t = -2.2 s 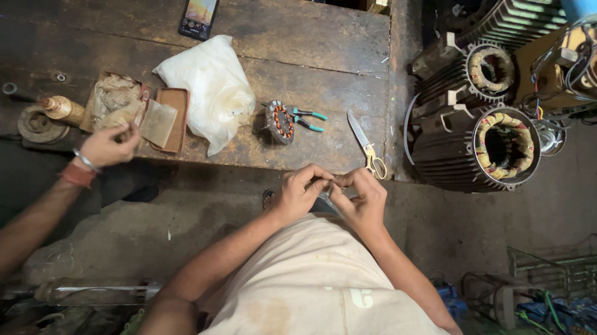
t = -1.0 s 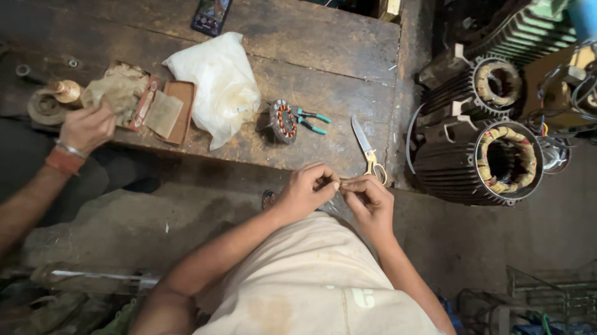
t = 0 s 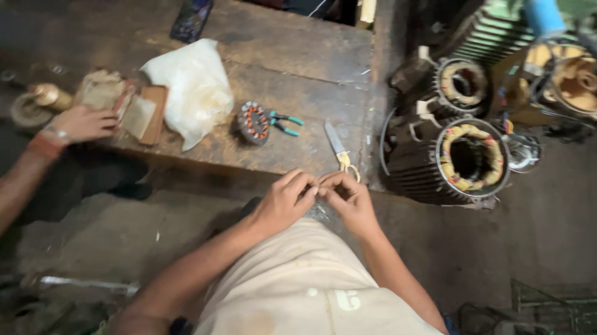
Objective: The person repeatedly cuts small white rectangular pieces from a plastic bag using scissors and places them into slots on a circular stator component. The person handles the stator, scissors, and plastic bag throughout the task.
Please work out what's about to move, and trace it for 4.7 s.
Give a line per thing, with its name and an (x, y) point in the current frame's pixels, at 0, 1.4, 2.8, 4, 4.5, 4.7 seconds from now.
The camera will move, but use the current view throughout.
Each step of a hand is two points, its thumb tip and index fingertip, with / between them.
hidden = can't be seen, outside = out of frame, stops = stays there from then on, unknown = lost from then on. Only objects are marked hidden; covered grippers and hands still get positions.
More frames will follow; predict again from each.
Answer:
gold-handled scissors: (341, 155) (314, 149) (312, 140) (326, 141) stops
small white rectangular piece: (318, 187) (297, 148) (299, 150) (271, 155) (265, 149) (278, 154)
left hand: (314, 189)/(314, 183) (295, 168)/(298, 151) (297, 163)/(298, 158) (269, 159)/(268, 154) (256, 143)/(256, 136) (252, 127)/(220, 93)
right hand: (322, 191)/(322, 188) (311, 149)/(314, 143) (310, 140)/(316, 134) (273, 156)/(274, 150) (270, 156)/(273, 146) (281, 158)/(284, 153)

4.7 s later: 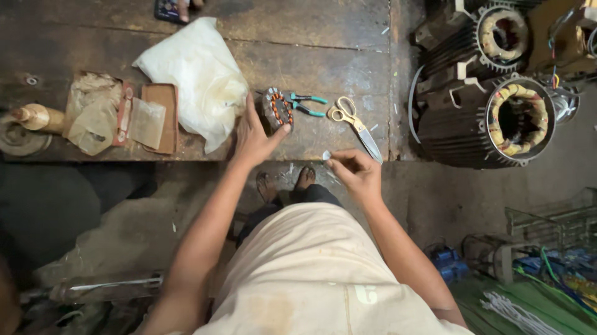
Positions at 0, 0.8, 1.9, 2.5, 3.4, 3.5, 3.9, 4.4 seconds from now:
small copper-wound stator: (277, 110) (302, 132) (296, 134) (298, 133) (326, 131) (326, 131) (316, 132) (275, 98)
small white rectangular piece: (326, 155) (295, 139) hidden hidden hidden hidden hidden hidden
left hand: (288, 124)/(247, 87) (297, 161)/(295, 108) (299, 161)/(295, 109) (313, 162)/(294, 108) (325, 129)/(326, 115) (325, 130)/(326, 116) (321, 130)/(315, 109) (239, 97)/(237, 91)
right hand: (331, 160)/(333, 153) (298, 144)/(299, 136) (301, 139)/(298, 134) (309, 141)/(309, 135) (332, 142)/(336, 132) (332, 143)/(336, 134) (319, 148)/(325, 135) (351, 125)/(359, 112)

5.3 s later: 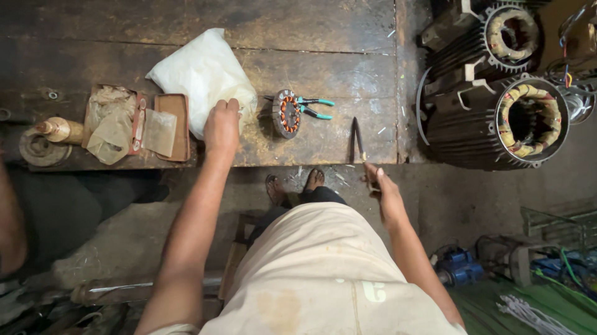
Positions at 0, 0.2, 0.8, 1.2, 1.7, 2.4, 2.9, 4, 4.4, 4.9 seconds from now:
gold-handled scissors: (363, 158) (358, 165) (340, 161) (341, 163) (345, 164) (342, 164) (359, 142) (373, 134) stops
small white rectangular piece: hidden (244, 105) (338, 110) (337, 108) (338, 108) (339, 107) (328, 122) (332, 164) (335, 166) (346, 171)
left hand: (238, 113)/(234, 108) (247, 108)/(245, 103) (332, 113)/(335, 98) (333, 113)/(334, 101) (334, 110)/(338, 97) (340, 111)/(338, 102) (327, 129)/(326, 122) (326, 163)/(327, 158) (328, 164)/(330, 160) (338, 166)/(341, 163)
right hand: (378, 172)/(366, 168) (358, 181)/(353, 178) (337, 200)/(329, 194) (327, 198)/(331, 196) (331, 197)/(342, 202) (325, 192)/(335, 198) (354, 163)/(366, 170) (336, 172)/(343, 169) (342, 172)/(346, 168) (349, 182)/(358, 178)

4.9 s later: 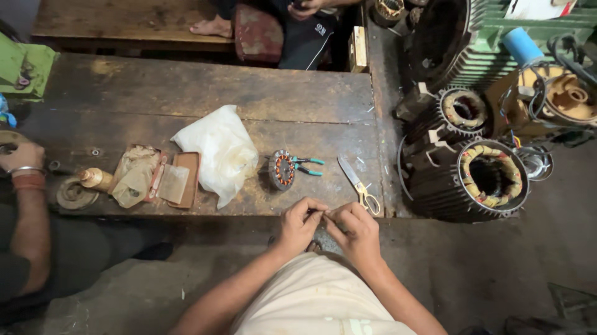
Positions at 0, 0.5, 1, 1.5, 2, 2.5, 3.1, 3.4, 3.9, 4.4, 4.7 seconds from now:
gold-handled scissors: (360, 188) (360, 188) (360, 188) (360, 188) (354, 193) (332, 194) (329, 184) (337, 187) (335, 180) stops
small white rectangular piece: (325, 213) (337, 216) (341, 232) (350, 224) (314, 193) (313, 188) (316, 188) (319, 185) (319, 198) (319, 214) (309, 208)
left hand: (320, 211)/(322, 208) (333, 218)/(333, 212) (337, 236)/(333, 231) (345, 230)/(344, 224) (316, 212)/(314, 203) (309, 209)/(312, 196) (309, 210)/(316, 192) (307, 210)/(316, 192) (318, 195)/(322, 188) (315, 217)/(315, 211) (307, 210)/(307, 205)
right hand: (326, 221)/(333, 217) (344, 220)/(344, 215) (350, 236)/(350, 231) (350, 229)/(352, 228) (362, 214)/(352, 203) (327, 195)/(328, 190) (322, 184)/(325, 177) (328, 189)/(324, 179) (337, 187)/(339, 175) (323, 216)/(324, 212) (315, 211)/(316, 205)

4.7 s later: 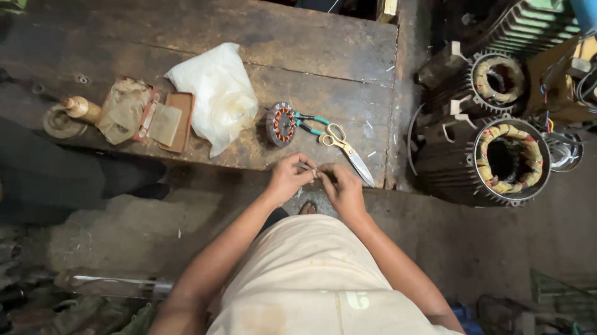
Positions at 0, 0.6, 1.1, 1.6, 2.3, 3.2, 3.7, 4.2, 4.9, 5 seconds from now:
small copper-wound stator: (281, 124) (281, 124) (278, 126) (295, 144) (293, 142) (291, 142) (289, 139) (314, 137) (311, 135) (309, 133)
small white rectangular piece: (315, 172) (293, 156) (305, 153) (285, 143) hidden hidden hidden hidden hidden hidden
left hand: (313, 175)/(313, 169) (292, 155)/(292, 150) (283, 140)/(281, 121) (291, 168)/(288, 114) (289, 169)/(288, 116) (288, 168)/(287, 115) (295, 165)/(285, 114) (309, 137)/(313, 115) (307, 132)/(314, 119) (304, 131)/(311, 117)
right hand: (322, 176)/(324, 171) (295, 163)/(297, 152) (308, 158)/(312, 153) (286, 148)/(290, 142) (278, 151)/(278, 142) (284, 147)/(285, 143) (285, 145)/(289, 138) (317, 144)/(322, 134) (314, 146)/(321, 138) (310, 147)/(318, 138)

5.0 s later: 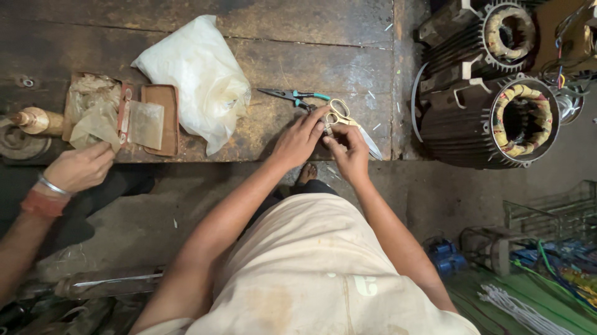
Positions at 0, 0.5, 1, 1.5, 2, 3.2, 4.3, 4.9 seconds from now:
gold-handled scissors: (354, 125) (343, 124) (366, 117) (368, 151) (350, 163) (341, 159) (343, 162) (338, 162)
small copper-wound stator: (326, 126) (277, 112) stops
small white rectangular piece: hidden hidden hidden hidden (231, 97) (341, 101) (338, 99) (329, 107)
left hand: (320, 125)/(325, 107) (249, 97)/(245, 96) (231, 104)/(232, 95) (228, 108)/(229, 102) (236, 100)/(235, 94) (336, 106)/(336, 93) (334, 105)/(338, 86) (333, 112)/(326, 102)
right hand: (326, 139)/(334, 129) (332, 130)/(340, 115) (356, 126)/(359, 119) (371, 152)/(373, 148) (367, 184)/(359, 175) (334, 195)/(331, 188) (336, 197)/(332, 188) (327, 192)/(333, 194)

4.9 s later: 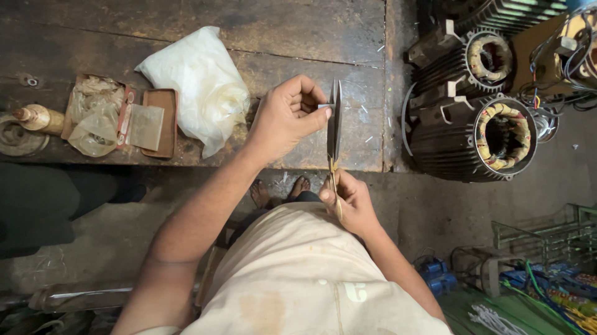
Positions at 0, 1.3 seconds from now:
gold-handled scissors: (333, 164) (362, 141)
small white rectangular piece: (326, 108) (322, 167)
left hand: (330, 112)/(323, 103) (318, 167)/(320, 163)
right hand: (321, 192)/(327, 194) (327, 172)/(330, 167)

